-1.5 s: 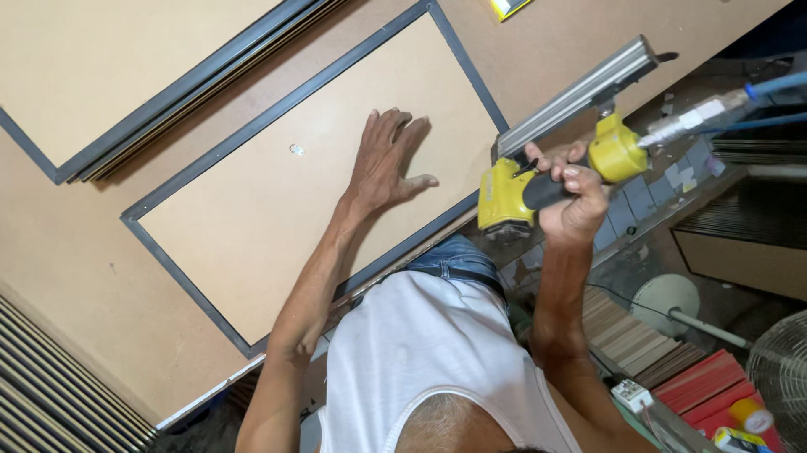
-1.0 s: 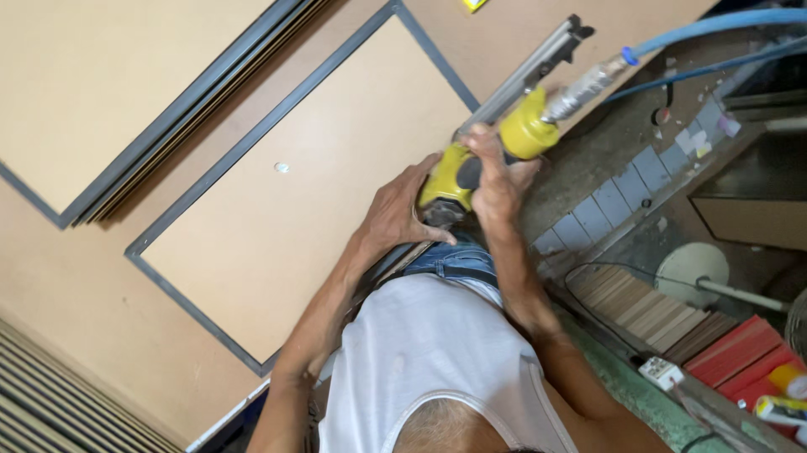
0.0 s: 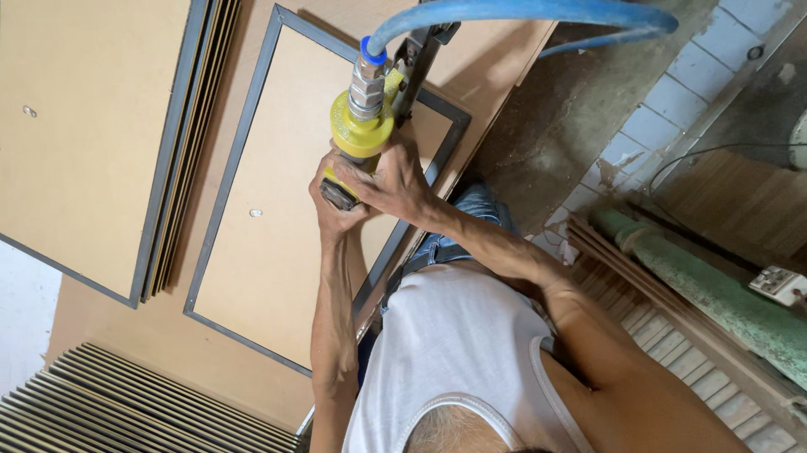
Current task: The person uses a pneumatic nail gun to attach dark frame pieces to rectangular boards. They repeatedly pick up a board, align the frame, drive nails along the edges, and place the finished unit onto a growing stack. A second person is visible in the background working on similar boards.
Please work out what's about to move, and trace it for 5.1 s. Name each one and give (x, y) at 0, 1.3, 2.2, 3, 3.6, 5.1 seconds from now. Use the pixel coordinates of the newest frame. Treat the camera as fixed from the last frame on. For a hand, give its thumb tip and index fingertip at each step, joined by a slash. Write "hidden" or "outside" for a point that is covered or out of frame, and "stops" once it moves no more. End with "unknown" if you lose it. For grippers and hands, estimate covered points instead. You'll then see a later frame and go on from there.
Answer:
yellow pneumatic nail gun: (362, 136) (286, 88) (400, 57) (310, 81) (293, 121) (187, 243)
left hand: (367, 199)/(356, 167) (307, 156)/(289, 117) (241, 213)/(219, 214) (246, 204)/(229, 217) (247, 199)/(231, 210) (305, 319)/(280, 321)
right hand: (335, 170)/(343, 143) (260, 120)/(262, 89) (383, 41)/(405, 37) (298, 76)/(296, 63) (280, 119)/(286, 104) (209, 247)/(194, 244)

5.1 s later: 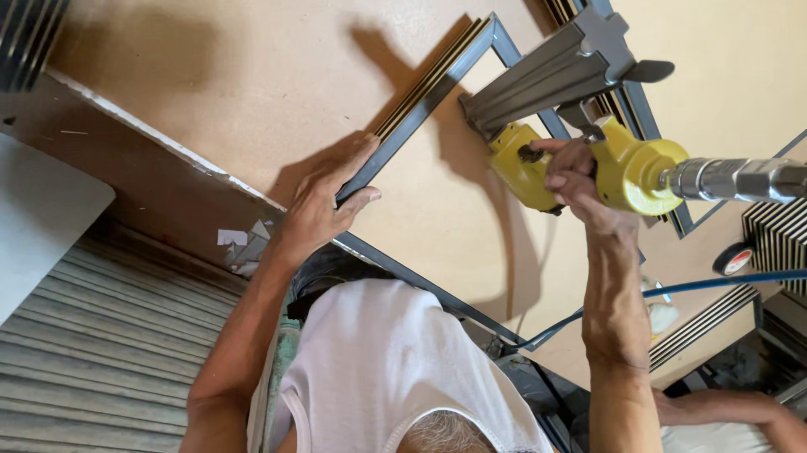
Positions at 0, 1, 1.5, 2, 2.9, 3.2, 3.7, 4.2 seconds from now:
yellow pneumatic nail gun: (580, 157) (534, 216) (536, 215) (672, 168) (532, 309) (521, 313) (560, 334) (595, 354)
left hand: (379, 194)/(372, 139) (403, 180)/(401, 141) (411, 172)/(408, 126) (394, 253)/(417, 198) (406, 257)/(432, 190) (412, 261)/(433, 193) (416, 271)/(449, 213) (457, 299)/(489, 256)
right hand: (561, 180)/(579, 175) (515, 237)/(532, 241) (521, 234)/(535, 237) (665, 181)/(670, 186) (559, 357)/(546, 339) (544, 345)/(523, 325) (558, 342)/(543, 330) (621, 365)/(602, 358)

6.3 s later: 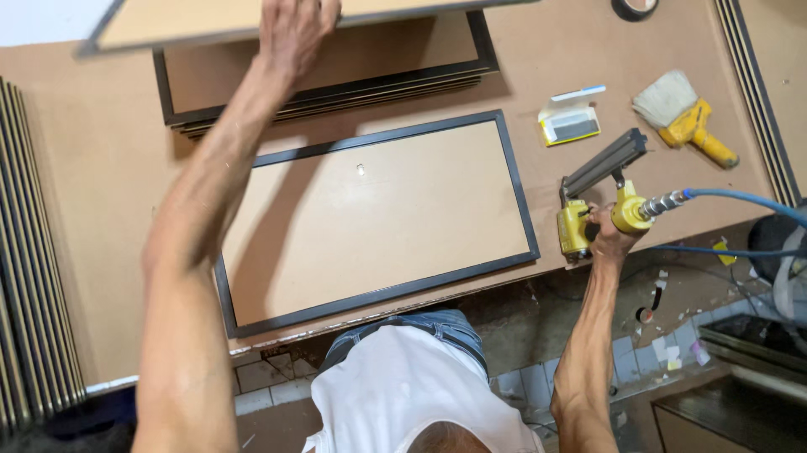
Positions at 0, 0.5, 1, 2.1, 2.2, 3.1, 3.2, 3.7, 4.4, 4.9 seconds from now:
yellow pneumatic nail gun: (603, 211) (607, 220) (614, 227) (568, 296) (547, 270) (498, 239) (502, 235) (495, 220) (498, 210) (495, 208)
dark-framed rectangular board: (303, 13) (316, 46) (379, 36) stops
left hand: (321, 18)/(322, 22) (369, 101)/(334, 60) (454, 217)/(442, 175) (441, 184)/(413, 138) (438, 186)/(407, 147) (457, 272)/(465, 226) (457, 268)/(468, 224) (447, 258)/(460, 219) (451, 251)/(462, 215) (451, 252)/(458, 216)
right hand: (602, 207)/(619, 203) (609, 210)/(622, 208) (614, 224)/(623, 217) (567, 321)/(577, 297) (546, 284)/(555, 262) (491, 231)/(498, 224) (492, 227)/(497, 220) (475, 221)/(484, 211) (482, 211)/(492, 200) (483, 211)/(488, 204)

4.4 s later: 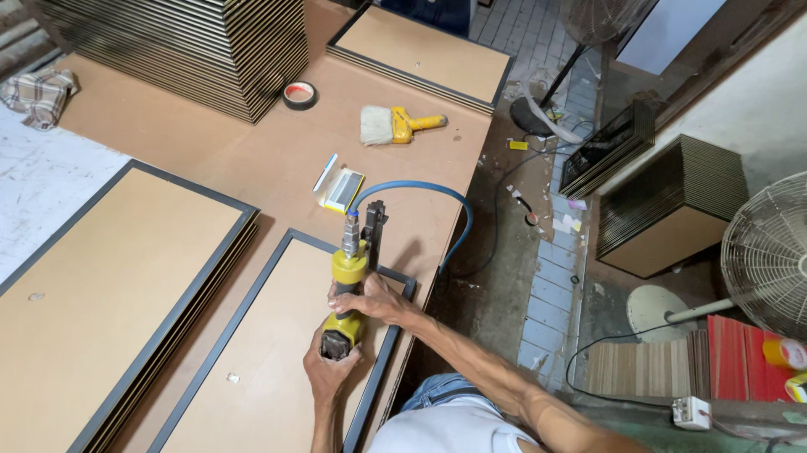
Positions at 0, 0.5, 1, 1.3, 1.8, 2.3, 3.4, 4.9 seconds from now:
yellow pneumatic nail gun: (348, 289) (346, 289) (347, 300) (352, 305) (356, 304) (345, 326) (326, 320) (380, 267)
left hand: (356, 346)/(336, 316) (359, 346)/(336, 318) (358, 354)/(336, 329) (360, 360)/(336, 333) (361, 356)/(337, 323) (358, 370)/(329, 335) (338, 365)/(320, 351) (216, 396)/(184, 397)
right hand: (333, 306)/(334, 291) (332, 307)/(333, 296) (331, 315)/(334, 305) (337, 319)/(338, 309) (341, 320)/(340, 306) (330, 344)/(335, 330) (318, 336)/(321, 320) (374, 256)/(384, 248)

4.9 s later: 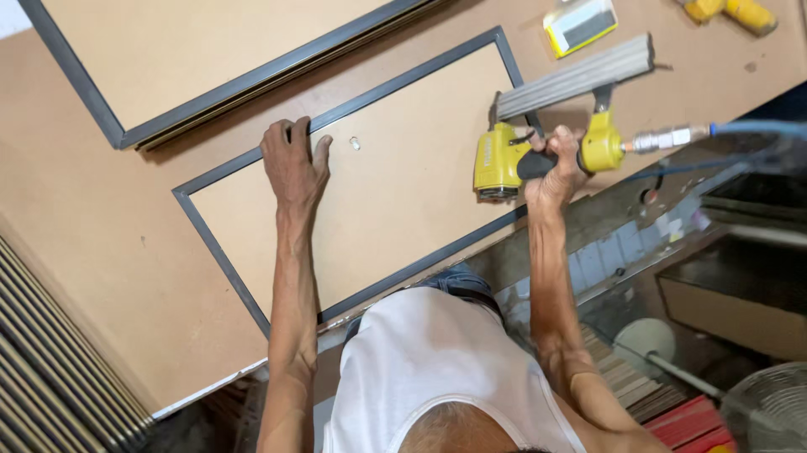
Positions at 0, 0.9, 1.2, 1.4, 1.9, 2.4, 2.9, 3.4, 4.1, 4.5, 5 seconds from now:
yellow pneumatic nail gun: (549, 148) (520, 91) (514, 92) (500, 119) (377, 150) (381, 149) (334, 143) (252, 141) (294, 220) (309, 209) (340, 45)
left hand: (329, 142)/(306, 122) (356, 129)/(327, 127) (356, 131)/(327, 126) (356, 125)/(328, 119) (303, 146)/(282, 139) (319, 139)/(302, 129) (300, 280)/(254, 266) (294, 281)/(263, 274) (297, 267)/(270, 263) (303, 262)/(276, 257) (378, 288)/(316, 268)
right hand: (555, 135)/(570, 134) (518, 88)/(520, 76) (513, 87)/(514, 82) (498, 113)/(499, 106) (380, 152)/(378, 138) (386, 158)/(381, 140) (348, 153)/(348, 149) (267, 146)/(267, 147) (313, 234)/(312, 229) (329, 221)/(320, 219) (363, 53)/(351, 51)

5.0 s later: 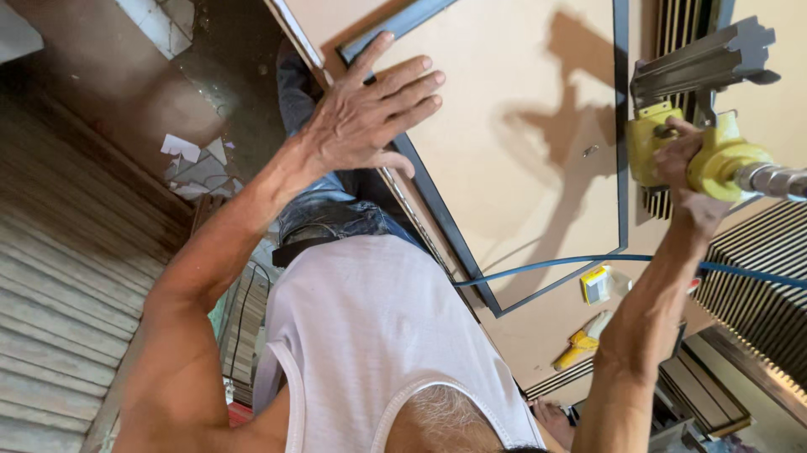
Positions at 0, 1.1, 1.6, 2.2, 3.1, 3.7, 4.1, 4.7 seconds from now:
yellow pneumatic nail gun: (691, 141) (552, 226) (539, 219) (551, 319) (593, 331) (535, 322) (518, 327) (509, 335)
dark-framed rectangular board: (511, 138) (511, 138) (511, 138) (511, 138) (521, 198) (660, 244) hidden hidden
left hand: (403, 177)/(439, 98) (404, 183)/(446, 109) (405, 181)/(445, 108) (463, 224)/(485, 208) (439, 228)/(437, 209) (683, 257)/(678, 234) unknown
right hand: (673, 162)/(683, 153) (545, 263)/(561, 262) (533, 260)/(541, 252) (548, 411)/(562, 331) (577, 352)/(594, 344) (532, 323)/(538, 326) (521, 323)/(526, 330) (514, 334)/(517, 340)

